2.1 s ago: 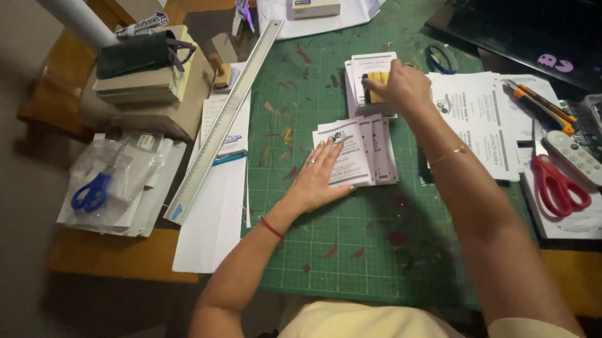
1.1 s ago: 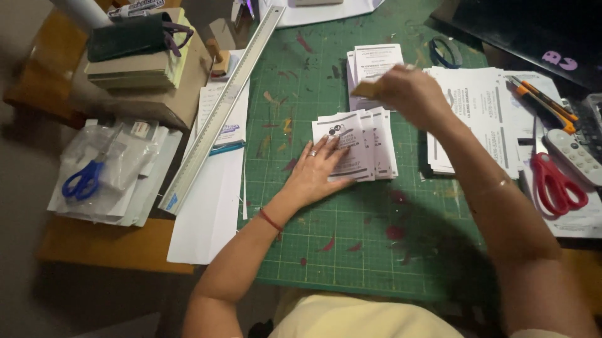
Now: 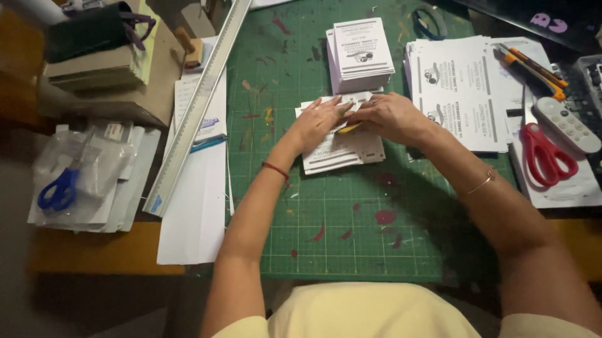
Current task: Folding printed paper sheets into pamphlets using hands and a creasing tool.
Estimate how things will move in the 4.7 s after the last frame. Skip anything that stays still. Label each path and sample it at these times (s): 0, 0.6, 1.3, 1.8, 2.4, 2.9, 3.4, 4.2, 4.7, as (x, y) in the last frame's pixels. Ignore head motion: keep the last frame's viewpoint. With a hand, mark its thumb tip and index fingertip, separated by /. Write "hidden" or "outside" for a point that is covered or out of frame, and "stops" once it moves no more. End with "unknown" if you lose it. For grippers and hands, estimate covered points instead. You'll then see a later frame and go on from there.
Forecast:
yellow squeegee creasing tool: (351, 128) (372, 169) (361, 132) (352, 120) (345, 93) (364, 99) (352, 131) (394, 90) (375, 103)
left hand: (336, 114)/(351, 113) (348, 128)/(357, 114) (353, 162)/(347, 142) (355, 166)/(347, 145) (356, 165)/(348, 140) (354, 165)/(349, 140) (349, 165)/(336, 154) (319, 173)/(291, 123) (336, 168)/(318, 117)
right hand: (356, 128)/(350, 124) (382, 164)/(369, 163) (372, 133)/(364, 127) (361, 124)/(353, 118) (356, 95)/(349, 92) (374, 101)/(368, 99) (363, 139)/(355, 129) (386, 99)/(397, 68) (376, 113)/(376, 80)

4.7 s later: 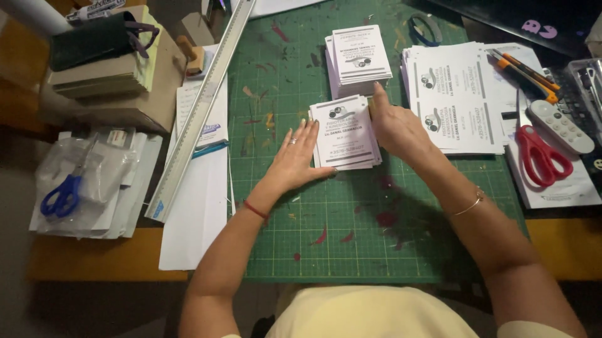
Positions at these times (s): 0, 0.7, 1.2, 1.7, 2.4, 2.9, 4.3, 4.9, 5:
yellow squeegee creasing tool: (373, 110) (374, 109) (372, 128) (374, 120) (354, 155) (374, 151) (346, 179) (388, 107) (377, 103)
left hand: (336, 174)/(317, 124) (338, 180)/(317, 124) (337, 175)/(317, 124) (341, 171)/(320, 124) (330, 179)/(311, 122) (319, 148)/(304, 106) (327, 111)/(333, 77) (337, 174)/(311, 119) (333, 179)/(312, 123)
right hand: (374, 120)/(373, 87) (377, 123)/(371, 87) (375, 134)/(370, 117) (369, 99)/(378, 142) (382, 158)/(361, 154) (404, 148)/(391, 153) (362, 188)/(345, 170) (391, 112)/(401, 106) (381, 113)/(388, 113)

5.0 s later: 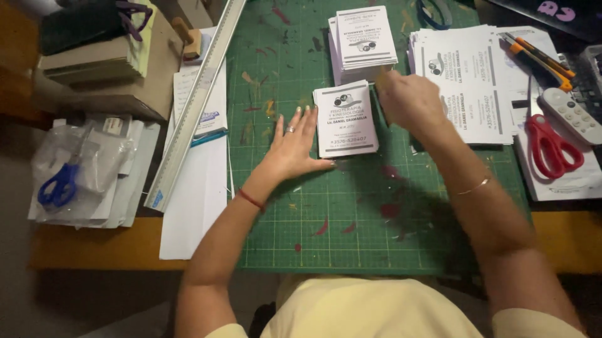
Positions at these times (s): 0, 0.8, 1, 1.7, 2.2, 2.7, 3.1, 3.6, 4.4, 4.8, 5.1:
yellow squeegee creasing tool: (383, 89) (373, 78) (357, 90) (354, 93) (357, 80) (353, 100) (360, 115) (370, 136) (374, 124) (376, 92) (376, 95)
left hand: (336, 168)/(315, 110) (345, 150)/(332, 106) (375, 163)/(376, 139) (371, 160)/(369, 145) (366, 160)/(368, 128) (340, 136)/(340, 112) (340, 135)/(342, 109) (343, 135)/(341, 111) (341, 135)/(341, 112) (343, 134)/(337, 108) (342, 132)/(331, 104)
right hand: (387, 100)/(394, 100) (388, 77)/(388, 81) (373, 91)/(371, 90) (363, 105)/(359, 97) (373, 87)/(364, 74) (363, 103)/(367, 97) (366, 118)/(373, 113) (377, 138)/(382, 132) (382, 131)/(378, 126) (370, 105)/(379, 88) (375, 104)/(384, 94)

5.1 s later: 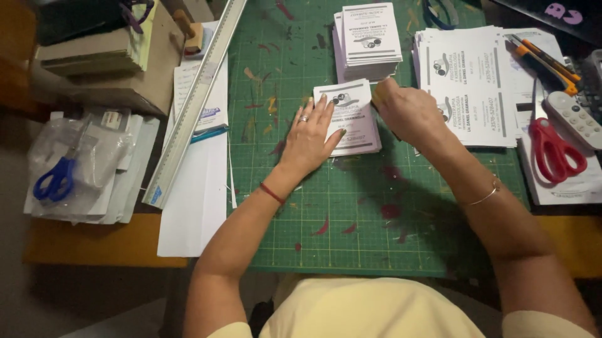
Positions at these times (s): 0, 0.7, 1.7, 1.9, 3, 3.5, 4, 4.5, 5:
yellow squeegee creasing tool: (378, 96) (359, 100) (362, 108) (360, 88) (377, 104) (380, 103) (369, 90) (352, 89) (351, 114)
left hand: (342, 132)/(333, 103) (336, 138)/(332, 109) (348, 146)/(333, 109) (348, 143)/(333, 107) (348, 142)/(332, 107) (345, 144)/(331, 109) (351, 146)/(337, 109) (350, 148)/(335, 107) (346, 150)/(335, 107)
right hand: (377, 104)/(385, 94) (365, 99)/(367, 98) (367, 110)/(368, 108) (369, 88)/(367, 89) (368, 86)/(380, 90) (375, 94)/(385, 85) (367, 83)/(366, 93) (355, 94)/(351, 90) (353, 111)/(354, 111)

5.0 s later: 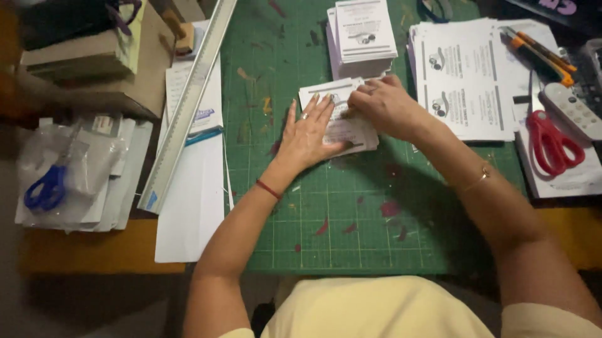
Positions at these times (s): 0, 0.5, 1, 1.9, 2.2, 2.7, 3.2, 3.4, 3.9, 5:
yellow squeegee creasing tool: (350, 112) (365, 141) (380, 103) (386, 103) (385, 106) (381, 130) (381, 119) (393, 109) (386, 101) (412, 124)
left hand: (345, 149)/(333, 105) (348, 146)/(332, 106) (348, 144)/(336, 103) (336, 159)/(315, 106) (337, 156)/(316, 107) (343, 155)/(322, 111) (340, 160)/(318, 109) (334, 153)/(303, 98) (338, 144)/(312, 92) (338, 162)/(342, 112)
right hand: (352, 109)/(352, 109) (377, 141)/(373, 137) (386, 116)/(384, 113) (381, 73)/(392, 60) (381, 68)/(381, 107) (377, 123)/(375, 85) (379, 114)/(379, 75) (391, 87)/(401, 58) (392, 56)/(382, 101) (415, 113)/(409, 93)

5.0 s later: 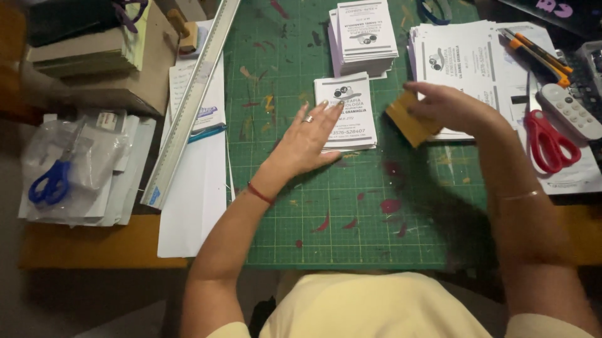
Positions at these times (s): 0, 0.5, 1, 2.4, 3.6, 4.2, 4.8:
yellow squeegee creasing tool: (412, 119) (406, 142) (417, 142) (414, 128) (409, 126) (413, 117) (421, 60)
small stack of folded pamphlets: (345, 112) (345, 112) (344, 111) (324, 106) (306, 50) (302, 55) (302, 55)
left hand: (339, 157)/(343, 107) (346, 155)/(345, 108) (348, 140)/(351, 109) (307, 124)/(326, 109) (319, 91)/(311, 58) (415, 196)/(452, 186) (416, 277)/(462, 271)
right hand: (414, 108)/(409, 88) (407, 134)/(397, 114) (422, 128)/(409, 111) (423, 116)/(405, 96) (424, 116)/(410, 101) (425, 108)/(412, 91) (431, 61)/(424, 37)

